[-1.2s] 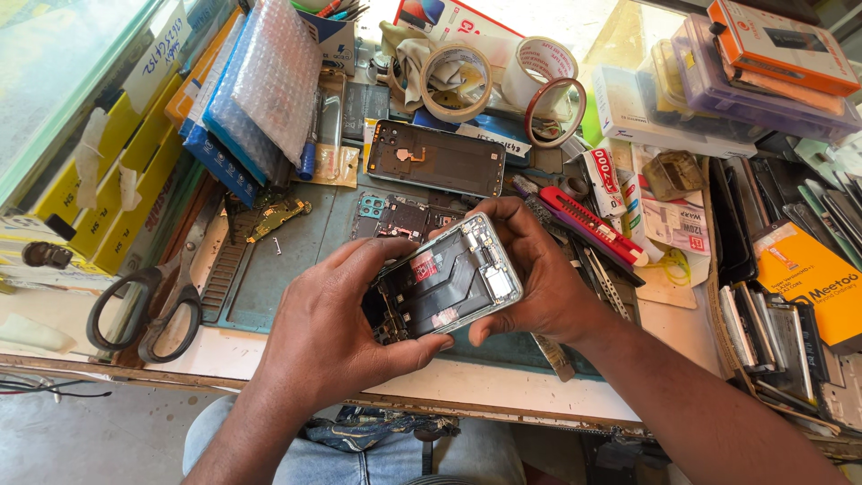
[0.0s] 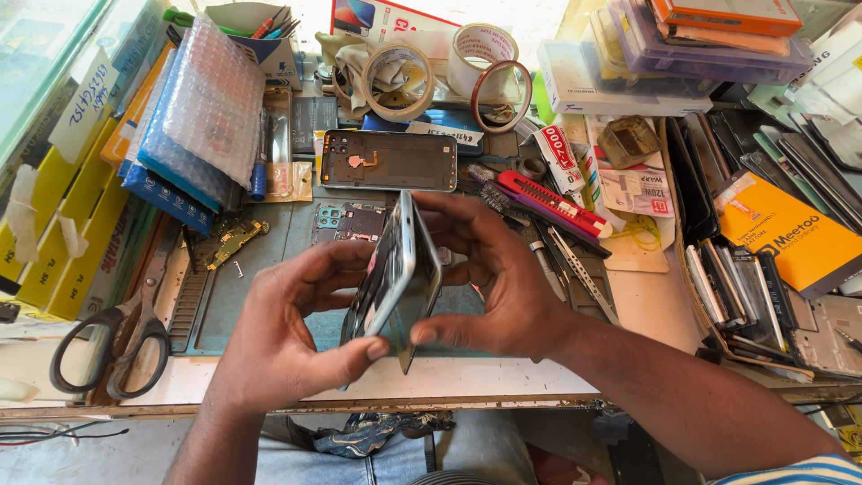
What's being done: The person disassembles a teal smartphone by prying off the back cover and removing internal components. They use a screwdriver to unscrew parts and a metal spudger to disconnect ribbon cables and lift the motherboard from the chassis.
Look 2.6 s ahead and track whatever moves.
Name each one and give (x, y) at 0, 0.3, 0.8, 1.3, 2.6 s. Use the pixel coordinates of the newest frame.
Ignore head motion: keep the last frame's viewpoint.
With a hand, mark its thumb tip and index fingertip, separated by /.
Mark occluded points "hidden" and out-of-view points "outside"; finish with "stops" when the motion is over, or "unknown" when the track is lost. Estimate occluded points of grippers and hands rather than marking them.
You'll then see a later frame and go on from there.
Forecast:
left hand: (387, 346)/(376, 253) (381, 323)/(376, 258) (398, 309)/(370, 254) (404, 322)/(339, 251) (379, 341)/(340, 253)
right hand: (421, 342)/(417, 198) (438, 303)/(424, 188) (448, 272)/(419, 189) (424, 293)/(405, 168) (421, 337)/(389, 192)

